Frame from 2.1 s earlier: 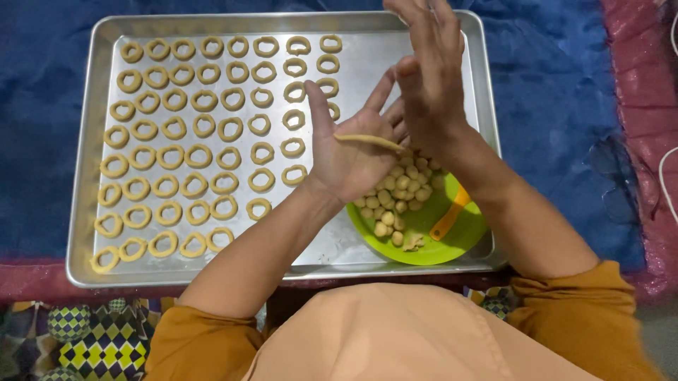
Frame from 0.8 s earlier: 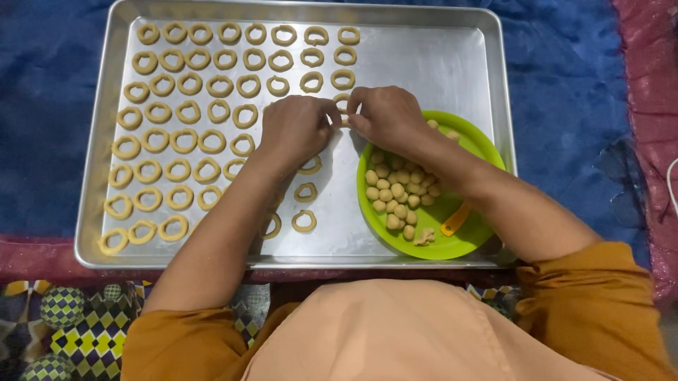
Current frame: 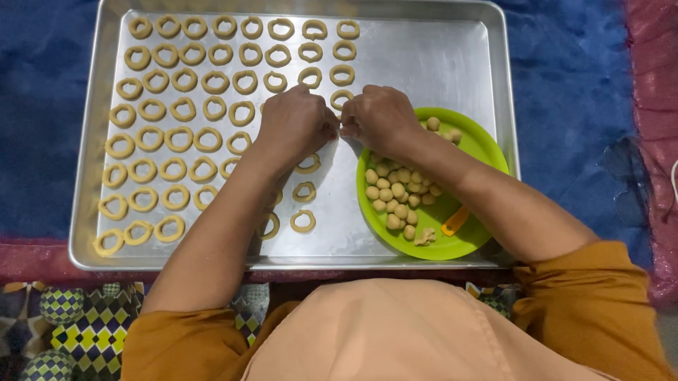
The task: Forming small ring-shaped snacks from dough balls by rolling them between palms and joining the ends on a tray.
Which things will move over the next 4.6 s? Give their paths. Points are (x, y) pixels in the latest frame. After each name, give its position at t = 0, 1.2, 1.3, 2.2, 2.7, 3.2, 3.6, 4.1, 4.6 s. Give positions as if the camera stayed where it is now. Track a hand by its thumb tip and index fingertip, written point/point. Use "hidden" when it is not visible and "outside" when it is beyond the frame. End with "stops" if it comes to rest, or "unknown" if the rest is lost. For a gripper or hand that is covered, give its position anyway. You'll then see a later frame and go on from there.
left hand: (326, 131)/(328, 130) (332, 131)/(333, 131) (330, 133)/(334, 128) (311, 88)/(315, 78) (308, 1)/outside (311, 69)/(364, 33) (345, 86)/(388, 57) (327, 71)/(421, 59) (317, 67)/(398, 49)
right hand: (347, 126)/(348, 122) (345, 133)/(349, 127) (351, 130)/(353, 120) (377, 154)/(379, 146) (338, 77)/(337, 41) (394, 60)/outside (326, 156)/(327, 59) (374, 84)/outside (333, 130)/(354, 40)

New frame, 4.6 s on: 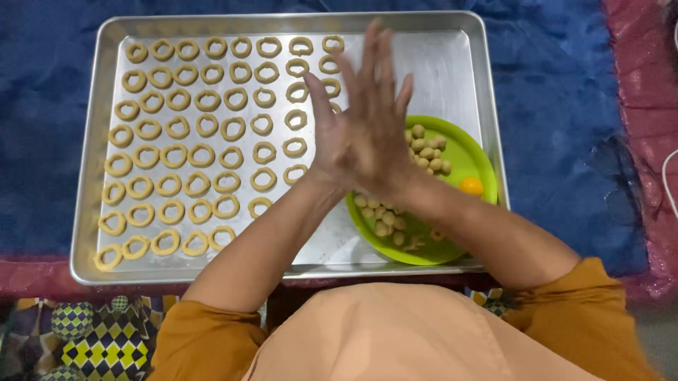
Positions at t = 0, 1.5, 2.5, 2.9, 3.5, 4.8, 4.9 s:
yellow dough piece: hidden hidden (371, 139) (368, 137) (363, 133) (378, 27) (380, 26)
left hand: (306, 80)/(385, 59) (305, 83)/(398, 76) (304, 83)/(413, 77) (294, 83)/(379, 67) (293, 79)/(397, 60) (363, 27)/(357, 28) (362, 22)/(360, 23)
right hand: (323, 141)/(340, 54) (333, 119)/(342, 27) (364, 75)/outside (313, 163)/(314, 58) (358, 74)/outside (385, 31)/(391, 27) (388, 28)/(395, 23)

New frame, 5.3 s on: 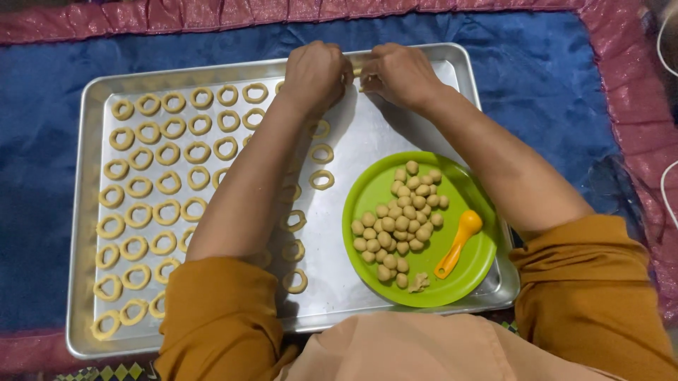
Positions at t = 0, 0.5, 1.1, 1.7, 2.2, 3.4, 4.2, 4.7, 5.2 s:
yellow dough piece: (357, 73) (355, 72) (351, 78) (354, 76) (341, 79) stops
left hand: (338, 76)/(343, 80) (342, 79)/(342, 74) (336, 80)/(343, 76) (335, 71)/(345, 73) (275, 27)/(270, 17) (370, 139)/(377, 104) (297, 131)/(345, 107) (290, 129)/(364, 109) (297, 131)/(389, 123)
right hand: (370, 85)/(369, 80) (358, 83)/(363, 80) (359, 79)/(357, 78) (366, 73)/(366, 64) (394, 146)/(398, 139) (302, 236)/(277, 155) (292, 214)/(284, 131) (303, 158)/(317, 70) (336, 119)/(337, 51)

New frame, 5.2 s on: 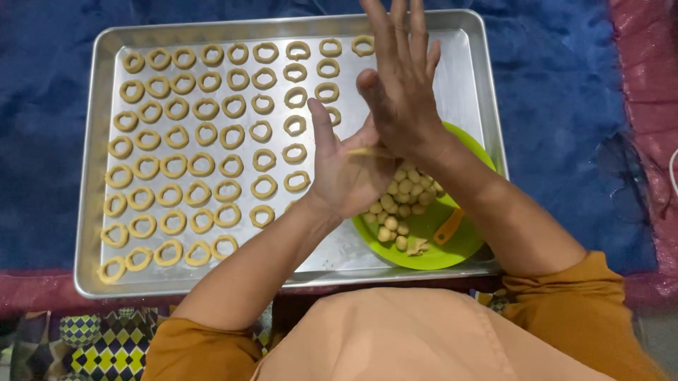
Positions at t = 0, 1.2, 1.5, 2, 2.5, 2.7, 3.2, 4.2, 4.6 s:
yellow dough piece: (369, 152) hidden hidden (350, 155) (332, 133) (356, 76) (368, 64) stops
left hand: (309, 100)/(414, 97) (293, 100)/(371, 72) (288, 102)/(367, 81) (300, 98)/(396, 84) (273, 77)/(368, 49) (347, 67)/(363, 60) (356, 71)/(348, 70) (351, 57)/(354, 58) (355, 63)/(356, 57)
right hand: (356, 89)/(361, 6) (309, 153)/(319, 56) (304, 181)/(302, 83) (335, 114)/(345, 27) (356, 131)/(367, 120) (374, 79)/(378, 65) (386, 68)/(387, 62) (376, 67)/(377, 63) (373, 67)/(375, 64)

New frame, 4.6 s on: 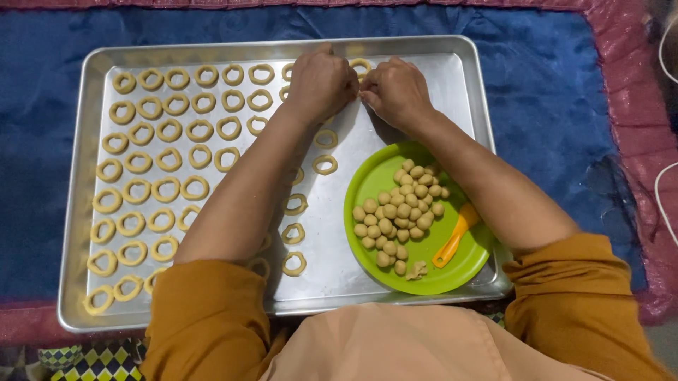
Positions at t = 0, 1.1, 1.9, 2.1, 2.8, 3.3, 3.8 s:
left hand: (350, 89)/(351, 84) (329, 65)/(340, 53) (339, 96)/(337, 75) (350, 111)/(353, 90) (373, 137)/(401, 113) (320, 118)/(400, 102) (300, 123)/(344, 95)
right hand: (367, 93)/(368, 90) (393, 85)/(389, 81) (403, 162)/(394, 146) (399, 158)/(397, 148) (316, 200)/(299, 124) (344, 130)/(365, 53) (308, 207)/(310, 118)

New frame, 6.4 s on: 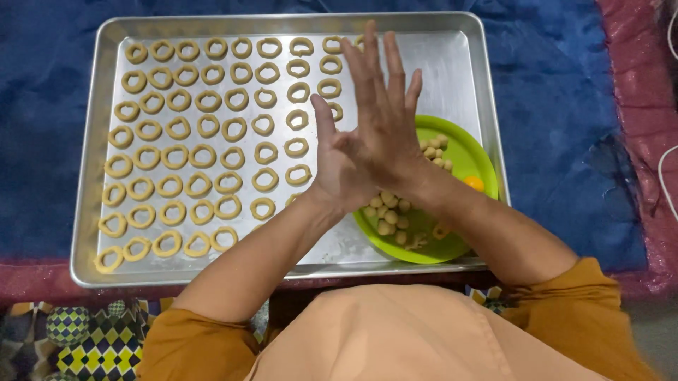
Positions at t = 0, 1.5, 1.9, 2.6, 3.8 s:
yellow dough piece: hidden (367, 75) (364, 75) (367, 90) hidden
left hand: (312, 97)/(397, 84) (355, 82)/(351, 78) (352, 74)/(351, 71) (353, 78)/(358, 80) (354, 82)/(357, 75)
right hand: (324, 152)/(340, 58) (380, 79)/(386, 76) (376, 81)/(378, 74) (387, 91)/(377, 89) (368, 93)/(373, 88)

